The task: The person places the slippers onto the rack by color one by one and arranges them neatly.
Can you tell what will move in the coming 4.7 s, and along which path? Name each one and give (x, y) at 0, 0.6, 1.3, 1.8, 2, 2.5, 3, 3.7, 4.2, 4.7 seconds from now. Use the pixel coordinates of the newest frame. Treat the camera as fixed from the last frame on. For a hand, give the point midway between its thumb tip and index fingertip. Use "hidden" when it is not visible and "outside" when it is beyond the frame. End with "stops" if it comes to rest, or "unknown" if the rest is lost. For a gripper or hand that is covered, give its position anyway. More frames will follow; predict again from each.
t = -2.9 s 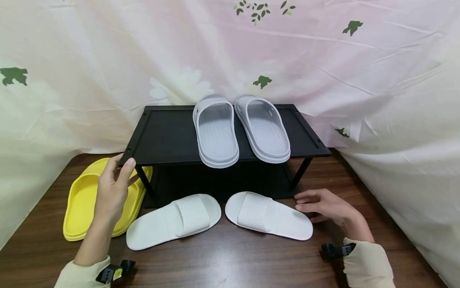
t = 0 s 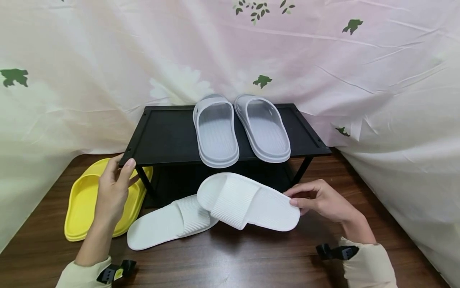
white slipper: (248, 202) (228, 200) (198, 195) (179, 185) (173, 180) (171, 163) (171, 149) (175, 146) (180, 142) (182, 141)
right hand: (292, 202) (276, 201) (250, 203) (231, 203) (223, 203) (212, 189) (200, 177) (198, 169) (200, 165) (204, 163)

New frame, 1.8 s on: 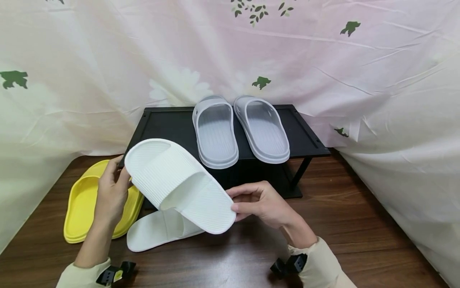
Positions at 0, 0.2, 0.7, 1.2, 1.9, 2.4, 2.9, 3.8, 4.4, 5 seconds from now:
white slipper: (179, 186) (173, 181) (170, 164) (170, 150) (175, 147) (180, 143) (182, 142) stops
gray slipper: (215, 133) (215, 133) (215, 133) (215, 133) (215, 133) (221, 132) stops
right hand: (231, 204) (223, 204) (211, 190) (199, 178) (197, 170) (200, 166) (204, 163) (205, 161) (208, 163) (204, 174)

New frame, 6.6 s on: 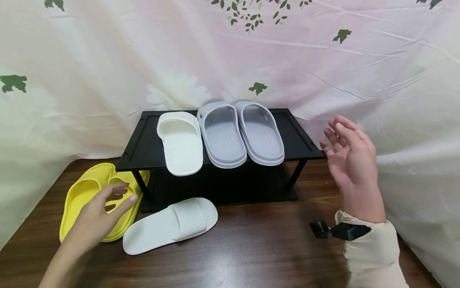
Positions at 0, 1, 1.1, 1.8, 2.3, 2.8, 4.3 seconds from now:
white slipper: (170, 225) (170, 225) (170, 225) (173, 224) (177, 222) (176, 222) (167, 211)
left hand: (133, 192) (145, 222) (146, 223) (150, 231) (144, 227) (138, 224) (120, 211)
right hand: (342, 119) (326, 141) (324, 143) (321, 149) (320, 151) stops

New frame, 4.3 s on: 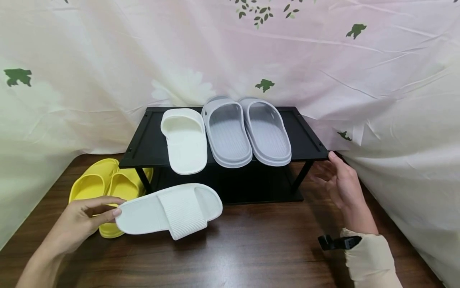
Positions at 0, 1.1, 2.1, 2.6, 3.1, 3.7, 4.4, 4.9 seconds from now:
white slipper: (170, 210) (159, 195) (142, 162) (134, 152) (127, 144) (126, 141) (129, 142) (132, 143)
left hand: (123, 209) (109, 202) (95, 192) (91, 187) (87, 182) (90, 175) (98, 172) (105, 171)

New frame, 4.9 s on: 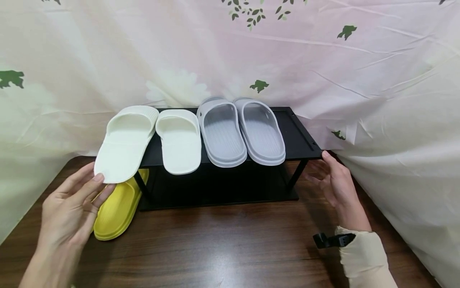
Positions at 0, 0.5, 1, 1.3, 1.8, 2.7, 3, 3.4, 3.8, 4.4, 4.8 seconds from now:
white slipper: (127, 143) (128, 142) (132, 139) (134, 138) (136, 138) (139, 138) stops
left hand: (98, 171) (102, 168) (106, 165) (109, 163) (111, 162) (116, 163) (116, 163) (116, 164) (116, 164) (114, 165) (110, 168)

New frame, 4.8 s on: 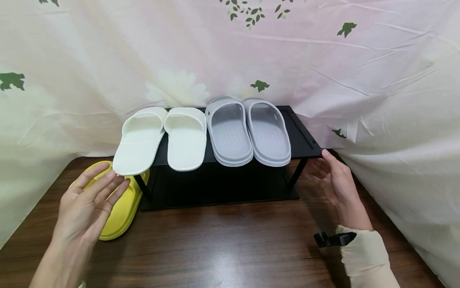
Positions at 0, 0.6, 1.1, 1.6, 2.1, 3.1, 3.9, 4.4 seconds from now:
yellow slipper: (90, 182) (90, 182) (90, 182) (90, 182) (90, 182) (90, 182) (78, 202) (76, 200)
left hand: (111, 170) (105, 176) (99, 176) (87, 180) (74, 186) (58, 203) (62, 219) (56, 221)

